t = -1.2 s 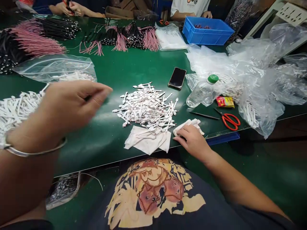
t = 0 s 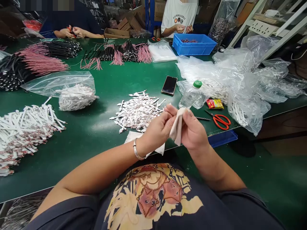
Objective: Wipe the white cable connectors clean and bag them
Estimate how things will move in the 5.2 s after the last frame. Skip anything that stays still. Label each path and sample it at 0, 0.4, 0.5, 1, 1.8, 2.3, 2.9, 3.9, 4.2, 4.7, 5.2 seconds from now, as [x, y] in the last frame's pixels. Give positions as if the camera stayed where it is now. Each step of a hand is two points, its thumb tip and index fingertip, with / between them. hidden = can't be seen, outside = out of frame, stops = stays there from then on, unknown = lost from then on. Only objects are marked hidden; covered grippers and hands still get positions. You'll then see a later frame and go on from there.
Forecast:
small crumpled white rag: [178, 126] [205, 85] [202, 86] [204, 107] [210, 93] [159, 143] [152, 144] [156, 138] [152, 144] [152, 145] [154, 139]
clear bottle with green cap: [191, 95] [189, 98] [189, 99] [202, 93] [190, 96] stops
left hand: [176, 120]/[172, 126] [127, 132]/[127, 133] [115, 141]/[115, 141] [143, 149]/[145, 147] [137, 153]/[144, 149] [138, 158]/[142, 151] [138, 154]/[140, 153] [138, 154]/[141, 153] [138, 154]/[141, 153] [139, 153]/[140, 152] [137, 142]/[137, 143]
right hand: [187, 109]/[175, 112] [194, 86]/[202, 81] [192, 89]/[199, 83] [226, 87]/[220, 87] [204, 94]/[206, 94] [159, 142]/[156, 143] [159, 148]/[156, 149] [164, 138]/[159, 140] [160, 146]/[156, 148] [161, 146]/[157, 147] [158, 140]/[159, 142]

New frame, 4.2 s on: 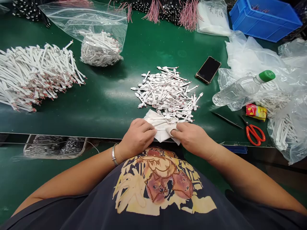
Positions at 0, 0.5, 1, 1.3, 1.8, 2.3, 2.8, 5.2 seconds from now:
small crumpled white rag: [172, 130] [173, 131] [178, 126] [168, 130] [208, 115] [223, 122] stops
flat folded white cloth: [160, 126] [160, 126] [160, 126] [160, 126] [160, 126] [153, 127] [167, 128] [183, 133]
short white cable connector: hidden hidden [164, 120] [160, 123] [160, 122] [118, 114] [122, 115] [122, 115]
left hand: [154, 135]/[156, 134] [155, 134]/[156, 134] [156, 122]/[155, 124] [157, 130]/[156, 130] [153, 130]/[150, 132] [117, 119]/[114, 116] [153, 128]/[155, 122] [186, 114]/[199, 106]
right hand: [178, 134]/[172, 134] [180, 135]/[174, 134] [178, 128]/[178, 130] [172, 133]/[169, 133] [203, 116]/[206, 119] [161, 122]/[158, 123] [174, 114]/[170, 103] unknown

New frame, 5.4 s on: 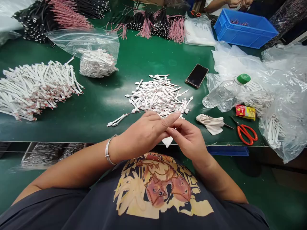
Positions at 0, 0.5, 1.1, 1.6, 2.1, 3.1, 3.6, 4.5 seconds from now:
flat folded white cloth: [166, 138] [155, 129] [155, 130] [155, 130] [165, 132] [158, 129] stops
short white cable connector: hidden [156, 129] [142, 126] [119, 122] stops
short white cable connector: hidden hidden [165, 126] [166, 125] [170, 128] [157, 125] [144, 123] [125, 124]
short white cable connector: hidden hidden hidden hidden hidden hidden [183, 130] [163, 133]
left hand: [168, 133]/[184, 115] [148, 133]/[148, 130] [134, 131]/[133, 132] [125, 129]/[126, 126] [165, 125]/[161, 127] [154, 128]/[153, 125] [143, 128]/[143, 132] [148, 141]/[148, 128]
right hand: [169, 129]/[166, 126] [165, 130]/[164, 126] [168, 130]/[165, 130] [169, 127]/[169, 127] [173, 131]/[172, 130] [161, 128]/[165, 120] [186, 124]/[191, 115] [173, 126]/[176, 125]

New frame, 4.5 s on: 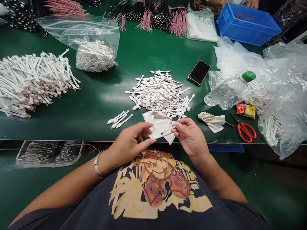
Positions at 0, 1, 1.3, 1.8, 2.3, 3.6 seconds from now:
flat folded white cloth: [160, 125] [160, 125] [160, 125] [160, 125] [166, 126] [167, 127]
short white cable connector: [166, 131] [165, 135] [161, 141] [117, 118] stops
left hand: [151, 139]/[151, 126] [162, 138]/[161, 139] [154, 137]/[150, 144] [122, 126]/[118, 121] [169, 127]/[167, 128] [169, 129]/[167, 129]
right hand: [176, 123]/[179, 122] [174, 133]/[174, 134] [172, 145]/[169, 143] [179, 123]/[177, 125] [174, 121]/[172, 123] [174, 122]/[173, 122]

